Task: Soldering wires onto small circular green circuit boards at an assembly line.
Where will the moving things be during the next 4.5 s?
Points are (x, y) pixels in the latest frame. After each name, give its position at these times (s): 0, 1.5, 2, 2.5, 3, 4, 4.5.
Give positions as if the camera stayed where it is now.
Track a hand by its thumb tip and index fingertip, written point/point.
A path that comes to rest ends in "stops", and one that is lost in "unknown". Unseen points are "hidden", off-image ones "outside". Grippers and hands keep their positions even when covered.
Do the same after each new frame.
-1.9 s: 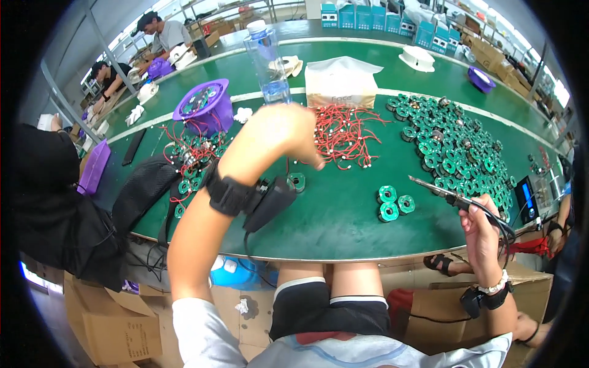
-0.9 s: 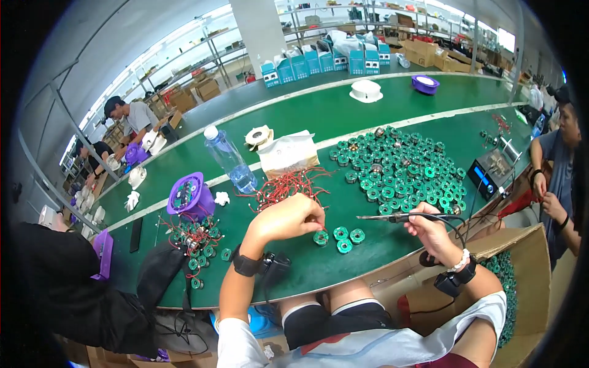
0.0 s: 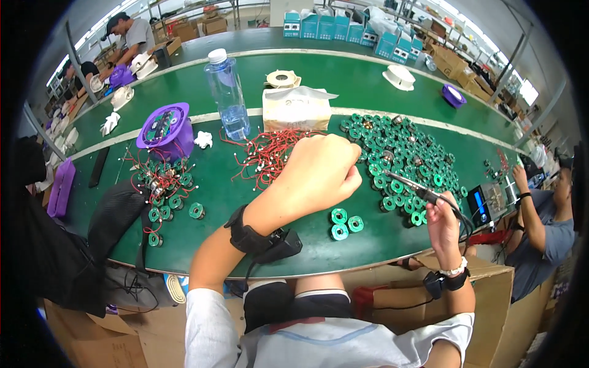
soldering iron: (423, 193) (400, 210) (401, 211) (405, 199) (406, 198) (392, 210) (389, 216)
round green circuit board: hidden (323, 197) (323, 198) hidden hidden (337, 197) (344, 203)
red wire with connector: hidden (303, 195) hidden hidden hidden (327, 206) (327, 207)
left hand: (349, 171)/(339, 169) (285, 191)/(284, 190) (315, 206)/(315, 198) (318, 201)/(316, 198) (325, 198)/(322, 194) (321, 207)/(321, 202) (318, 211)/(316, 206)
right hand: (438, 198)/(440, 203) (413, 211)/(416, 209) (414, 212)/(417, 211) (421, 204)/(423, 203) (424, 202)/(425, 202) (406, 213)/(409, 213) (398, 216)/(401, 217)

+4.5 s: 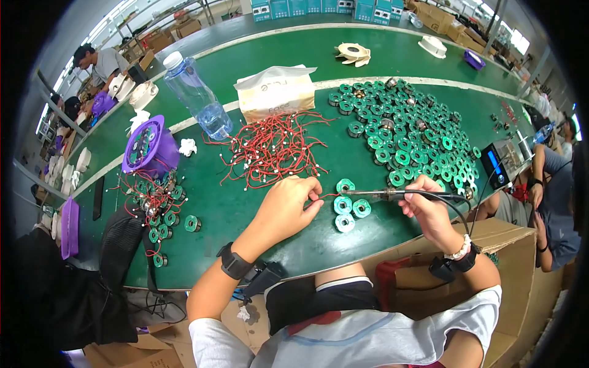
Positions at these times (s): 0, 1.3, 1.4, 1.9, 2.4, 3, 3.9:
soldering iron: (398, 194) (400, 187) (402, 186) (391, 195) (387, 196) (401, 179) (402, 180)
red wire with connector: (327, 195) (320, 190) (318, 185) (318, 187) (318, 189) hidden hidden
left hand: (318, 201)/(315, 195) (312, 192)/(308, 191) (309, 188)/(305, 187) (310, 190)/(304, 190) (311, 192)/(305, 191) (253, 165)/(237, 120) (187, 214)/(181, 202)
right hand: (408, 193)/(411, 193) (415, 189)/(418, 187) (416, 187)/(420, 185) (402, 196)/(405, 194) (399, 196)/(403, 195) (419, 181)/(425, 181) (420, 181)/(426, 183)

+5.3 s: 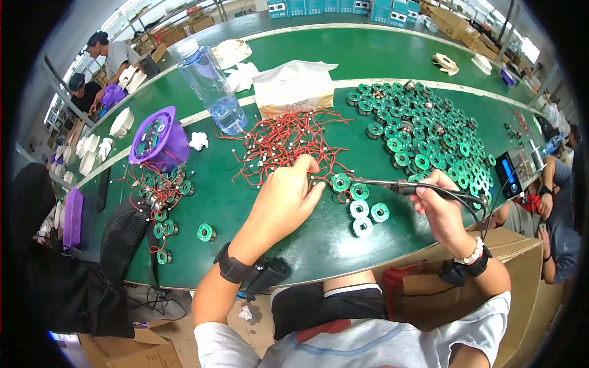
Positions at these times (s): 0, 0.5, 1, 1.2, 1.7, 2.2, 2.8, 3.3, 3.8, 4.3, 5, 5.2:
soldering iron: (403, 188) (406, 183) (403, 189) (399, 195) (397, 197) (395, 197) (404, 189) (409, 187) (411, 181) (429, 168) (437, 166) (437, 166)
round green circuit board: (341, 182) (336, 192) (352, 189) stops
round green circuit board: (205, 233) (205, 233) (205, 233) (205, 233) (205, 233) (205, 233) (205, 233) (205, 233) (208, 230) (346, 223) stops
red wire with connector: (341, 198) (344, 201) (340, 200) (339, 200) (339, 200) (338, 200) (338, 199) (338, 199) (338, 199) (338, 199) (305, 175) hidden
left hand: (318, 188)/(315, 180) (327, 183)/(323, 185) (332, 193)/(331, 190) (331, 193)/(329, 189) (330, 189)/(328, 187) (331, 190)/(329, 188) (317, 176)/(316, 176) (210, 161)/(211, 155) (210, 240)/(210, 222) (327, 234)/(327, 202) (294, 190)/(301, 176) (292, 196)/(288, 178)
right hand: (421, 188)/(425, 189) (424, 185)/(428, 185) (419, 189)/(425, 190) (415, 194)/(423, 193) (413, 196)/(420, 194) (412, 196)/(419, 194) (421, 189)/(427, 188) (430, 187)/(436, 186) (435, 179)/(440, 181) (449, 171)/(455, 176) (454, 169)/(459, 175) (455, 169)/(460, 175)

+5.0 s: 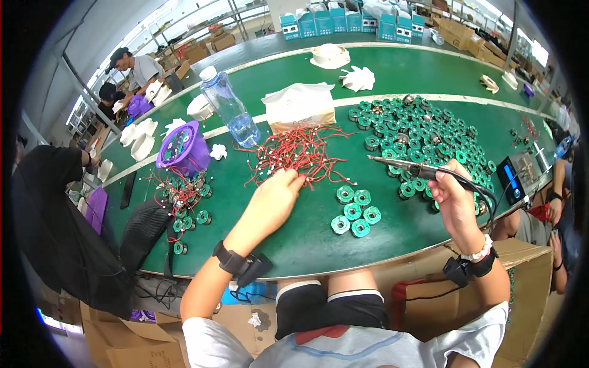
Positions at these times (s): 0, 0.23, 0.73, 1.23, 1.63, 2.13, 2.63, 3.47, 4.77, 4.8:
soldering iron: (423, 170) (423, 170) (423, 170) (424, 170) (430, 160) (432, 159) (434, 158) (428, 161) stops
round green circuit board: (352, 212) (352, 212) (352, 212) (365, 206) (388, 193) hidden hidden hidden hidden hidden
round green circuit board: (360, 228) (360, 228) (360, 228) (381, 225) (407, 212) (421, 198) hidden hidden hidden hidden
round green circuit board: (372, 215) (372, 215) (372, 215) (382, 210) (402, 199) hidden hidden hidden hidden hidden
round green circuit board: (362, 197) (362, 197) (362, 197) (379, 194) (395, 182) hidden hidden hidden hidden hidden
round green circuit board: (345, 194) (345, 194) (345, 194) (366, 184) (384, 173) hidden hidden hidden hidden hidden
round green circuit board: (341, 224) (341, 224) (340, 224) (364, 222) (391, 209) (405, 200) hidden hidden hidden hidden
left hand: (296, 195)/(303, 183) (291, 198)/(289, 182) (355, 253)/(334, 194) (382, 240)/(353, 188) (409, 227)/(372, 174) (418, 208)/(380, 169) (405, 216)/(381, 166) (303, 189)/(309, 180) (306, 241)/(307, 241) (303, 245)/(303, 246)

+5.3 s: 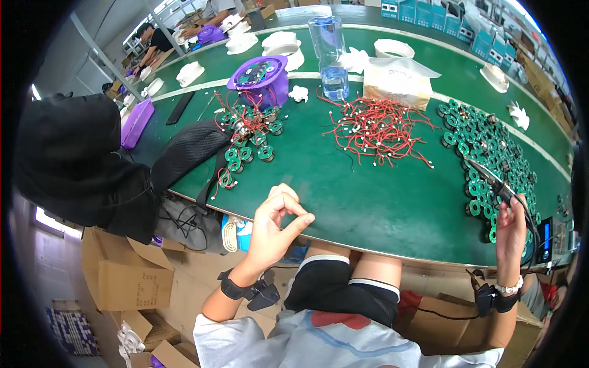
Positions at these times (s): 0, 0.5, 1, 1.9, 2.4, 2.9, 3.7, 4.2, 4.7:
bunch of wired green boards: (248, 124) (248, 124) (248, 124) (248, 124) (250, 117) (252, 140) (399, 184) (416, 184) (401, 181)
green board with red wire: hidden hidden hidden hidden hidden hidden (393, 203) (396, 216) (396, 216)
left hand: (312, 220)/(302, 218) (291, 151)/(280, 115) (230, 161)/(222, 151) (246, 138)/(242, 118) (274, 134)/(259, 132) (247, 112)/(242, 123) (397, 162)/(388, 173) (415, 163)/(410, 154) (397, 165)/(389, 155)
right hand: (515, 199)/(514, 189) (513, 197)/(513, 194) (515, 200)/(515, 193) (511, 197)/(512, 194) (511, 198)/(512, 199) (513, 196)/(514, 197) (521, 196)/(522, 200) (519, 198)/(519, 205) (521, 199)/(519, 204)

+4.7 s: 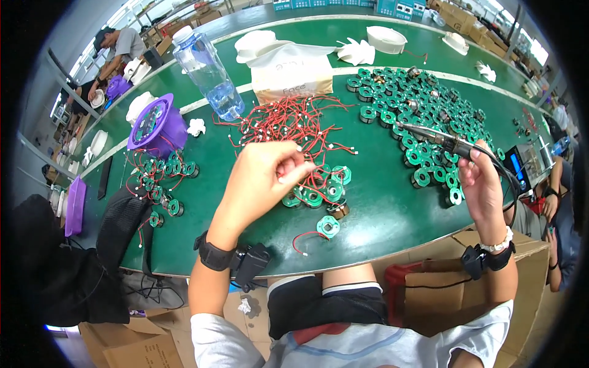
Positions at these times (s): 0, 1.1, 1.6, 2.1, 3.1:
soldering iron: (456, 145) (459, 140) (453, 159) (426, 226) (415, 226)
bunch of wired green boards: (318, 188) (332, 193) (335, 179) stops
green board with red wire: (338, 210) (347, 204) (355, 221) stops
left hand: (309, 170)/(296, 163) (345, 199)/(346, 192) (321, 208)/(320, 200) (321, 214)/(320, 209) (321, 212)/(322, 206)
right hand: (475, 150)/(475, 155) (479, 147)/(480, 153) (474, 164)/(477, 169) (435, 224)/(444, 218) (429, 225)/(438, 217)

